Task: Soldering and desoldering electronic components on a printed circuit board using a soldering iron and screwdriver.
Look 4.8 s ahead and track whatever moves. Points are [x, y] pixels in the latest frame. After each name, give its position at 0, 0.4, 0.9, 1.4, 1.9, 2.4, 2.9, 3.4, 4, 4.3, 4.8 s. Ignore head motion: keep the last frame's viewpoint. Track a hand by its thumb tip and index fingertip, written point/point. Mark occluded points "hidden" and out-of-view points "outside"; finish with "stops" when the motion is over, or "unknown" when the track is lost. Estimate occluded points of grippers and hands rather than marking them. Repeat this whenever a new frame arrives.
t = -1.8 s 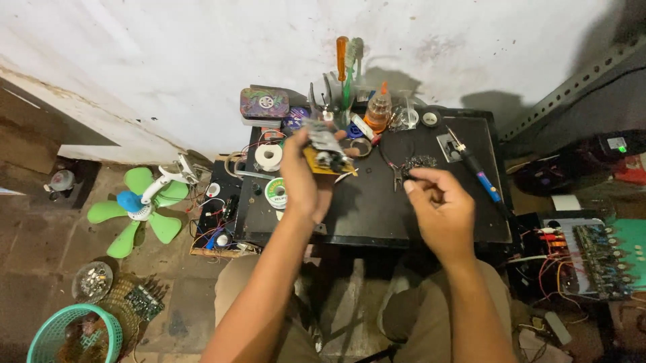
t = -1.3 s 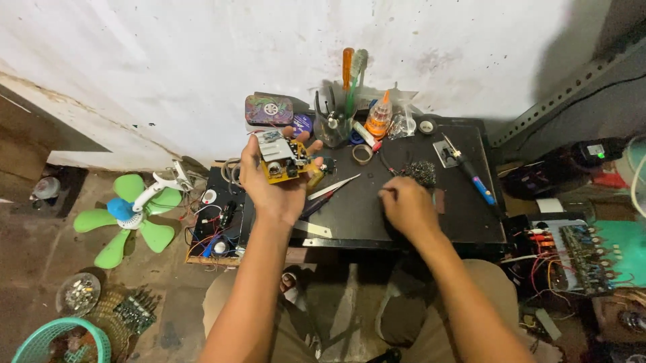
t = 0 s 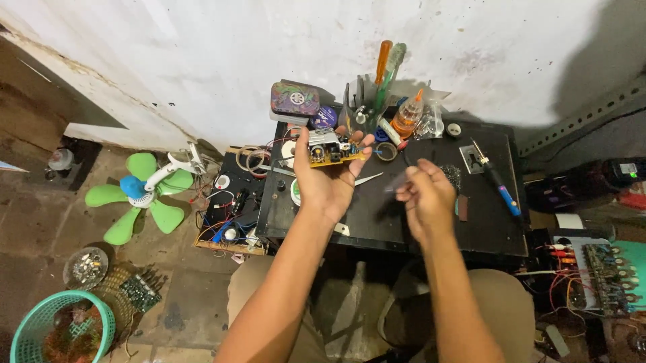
green and yellow circuit board with heatsink: [333, 148] [345, 148] [356, 155] [355, 153] [356, 152] [357, 152] [360, 152] [359, 151] [358, 151] [354, 149] [355, 146]
screwdriver with purple and red handle: [398, 183] [422, 197] [398, 204] [399, 199] [408, 203] [407, 207] [403, 211] [398, 203] [397, 202] [394, 200] [427, 190]
left hand: [301, 129]/[340, 133] [313, 128]/[346, 132] [330, 131]/[366, 138] [327, 130]/[360, 134] [331, 130]/[359, 120] [331, 132]/[357, 115] [335, 131]/[363, 112] [332, 145]/[350, 124] [339, 151]/[338, 124] [332, 147]/[331, 125] [328, 124]/[362, 114]
right hand: [409, 170]/[418, 167] [426, 190]/[414, 175] [400, 209]/[392, 200] [405, 209]/[395, 197] [415, 211]/[401, 202] [414, 214]/[401, 202] [401, 204]/[384, 204] [397, 206]/[387, 197] [393, 207]/[383, 199] [392, 202]/[384, 194] [411, 194]/[406, 183]

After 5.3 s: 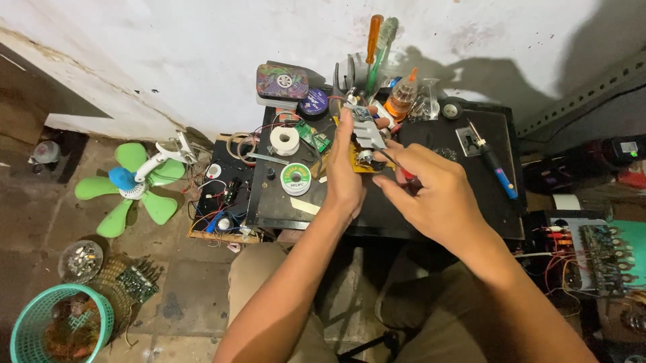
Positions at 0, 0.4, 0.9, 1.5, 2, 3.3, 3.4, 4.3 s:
green and yellow circuit board with heatsink: [365, 139] [372, 140] [375, 140] [406, 132] stops
screwdriver with purple and red handle: [407, 173] [406, 163] [416, 160] [466, 153] [472, 153] [475, 165] stops
left hand: [345, 114]/[371, 105] [354, 115]/[380, 108] [362, 119]/[372, 112] [406, 167]/[380, 109] [419, 160]/[390, 103] [411, 146]/[380, 104] [412, 148]/[381, 105] [417, 153]/[382, 100]
right hand: [380, 172]/[380, 162] [392, 176]/[388, 161] [394, 176]/[394, 158] [431, 167]/[436, 156] [436, 168]/[440, 156] [434, 160]/[436, 150] [435, 161]/[436, 153] [438, 166]/[441, 163]

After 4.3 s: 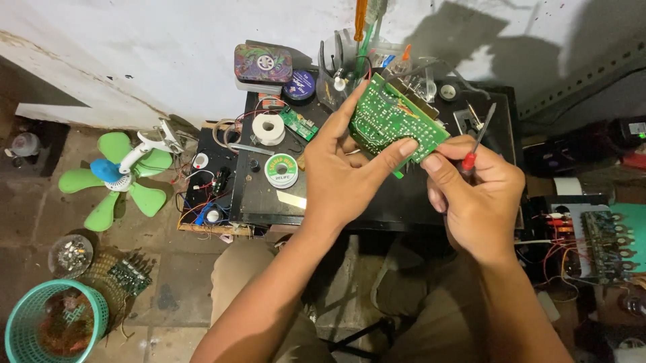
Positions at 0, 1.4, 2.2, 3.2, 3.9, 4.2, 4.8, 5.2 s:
green and yellow circuit board with heatsink: [398, 121] [395, 120] [401, 127] [403, 120] [406, 121] [403, 123] [402, 141] [406, 165]
screwdriver with purple and red handle: [469, 159] [467, 161] [474, 172] [470, 162] [468, 158] [464, 161] [490, 179] [481, 179]
left hand: [407, 145]/[366, 84] [407, 141]/[358, 77] [402, 142]/[377, 98] [404, 143]/[361, 78] [394, 139]/[366, 82] [384, 129]/[369, 84] [385, 132]/[380, 117] [401, 152]/[402, 148]
right hand: [431, 158]/[435, 154] [425, 155]/[433, 152] [430, 164]/[434, 150] [440, 153]/[426, 150] [440, 151]/[432, 164] [435, 158]/[430, 170] [451, 157]/[457, 144] [455, 163]/[441, 163]

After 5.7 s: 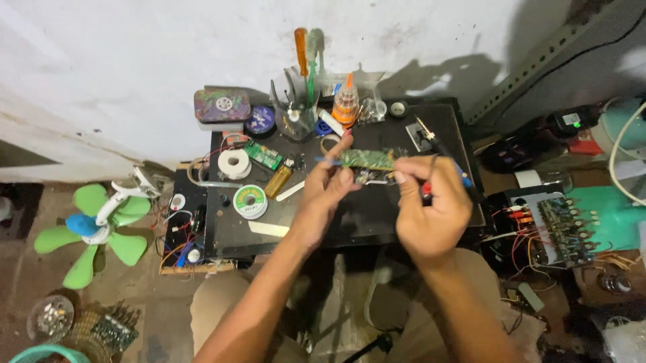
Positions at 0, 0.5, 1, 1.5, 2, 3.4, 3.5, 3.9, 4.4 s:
green and yellow circuit board with heatsink: [367, 164] [353, 155] [351, 156] [352, 155] [350, 154] stops
screwdriver with purple and red handle: [427, 187] [403, 179] [382, 185] [380, 182] [378, 180] [372, 172] stops
left hand: [350, 174]/[346, 142] [345, 154]/[345, 132] [344, 157]/[340, 129] [347, 157]/[339, 126] [344, 155]/[338, 126] [342, 153]/[333, 127] [344, 154]/[334, 127] [344, 155]/[342, 130] [343, 156]/[341, 132]
right hand: [402, 165]/[397, 164] [405, 189]/[397, 147] [392, 198]/[386, 185] [392, 198]/[386, 180] [393, 196]/[386, 180] [404, 191]/[381, 173] [409, 190]/[383, 175] [392, 184]/[384, 175] [389, 189]/[383, 176]

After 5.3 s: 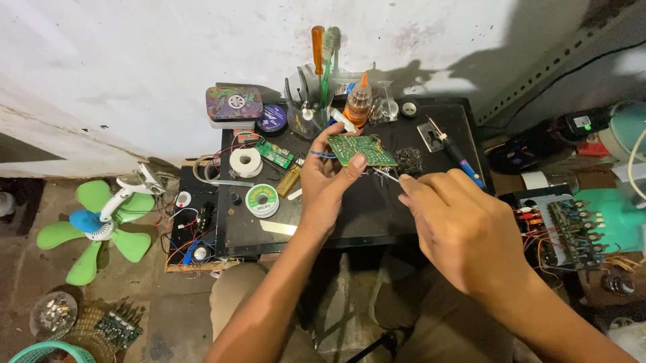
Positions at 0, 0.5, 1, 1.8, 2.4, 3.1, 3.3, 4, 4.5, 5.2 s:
green and yellow circuit board with heatsink: [361, 153] [361, 152] [358, 155] [361, 156] [362, 156] [367, 166] [359, 171] [351, 182] [351, 188] [351, 188]
screwdriver with purple and red handle: [394, 178] [393, 177] [390, 176] [395, 175] [387, 174] [392, 186] [386, 196] [361, 235] [356, 245] [353, 248]
left hand: [360, 157]/[345, 128] [363, 157]/[344, 128] [370, 163]/[342, 127] [358, 154]/[344, 131] [363, 158]/[344, 130] [370, 163]/[345, 141] [354, 163]/[338, 149] [343, 180]/[326, 169] [378, 288]/[362, 228] [355, 255]/[367, 246]
right hand: [412, 193]/[406, 180] [406, 189]/[403, 178] [425, 198]/[408, 187] [416, 201]/[402, 177] [410, 200]/[398, 174] [402, 196]/[405, 199] [393, 209]/[382, 192] [347, 235]/[346, 221] [350, 242]/[354, 234] [479, 161]/[450, 167]

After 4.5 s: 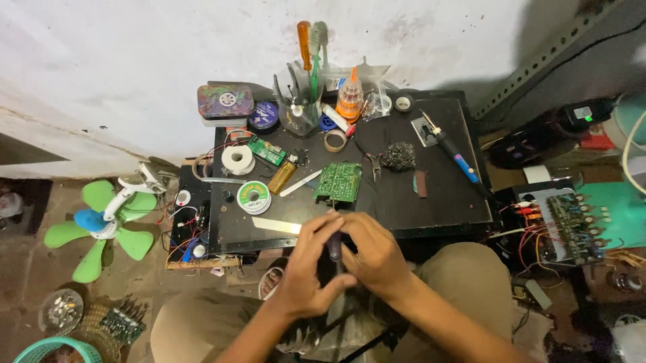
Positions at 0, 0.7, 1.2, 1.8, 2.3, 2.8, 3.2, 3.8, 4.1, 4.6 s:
blue and black soldering iron: [452, 152] [452, 152] [462, 153] [408, 158] [378, 153] [373, 154] [374, 154] [374, 155] [379, 175] [373, 188]
left hand: [354, 280]/[341, 220] [339, 248]/[350, 239] [343, 249]/[347, 240] [340, 237]/[345, 238] [333, 227]/[343, 234] [332, 229]/[345, 234] [334, 227]/[344, 233] [333, 227]/[342, 232] [329, 227]/[342, 232] [332, 233]/[340, 233]
right hand: [330, 235]/[334, 227] [470, 154]/[442, 160] [478, 160]/[467, 160] [419, 142]/[410, 154] [382, 138]/[383, 150] [377, 139]/[379, 153] [377, 139]/[378, 153] [380, 139]/[381, 150] [386, 163]/[388, 173] [380, 181]/[386, 190]

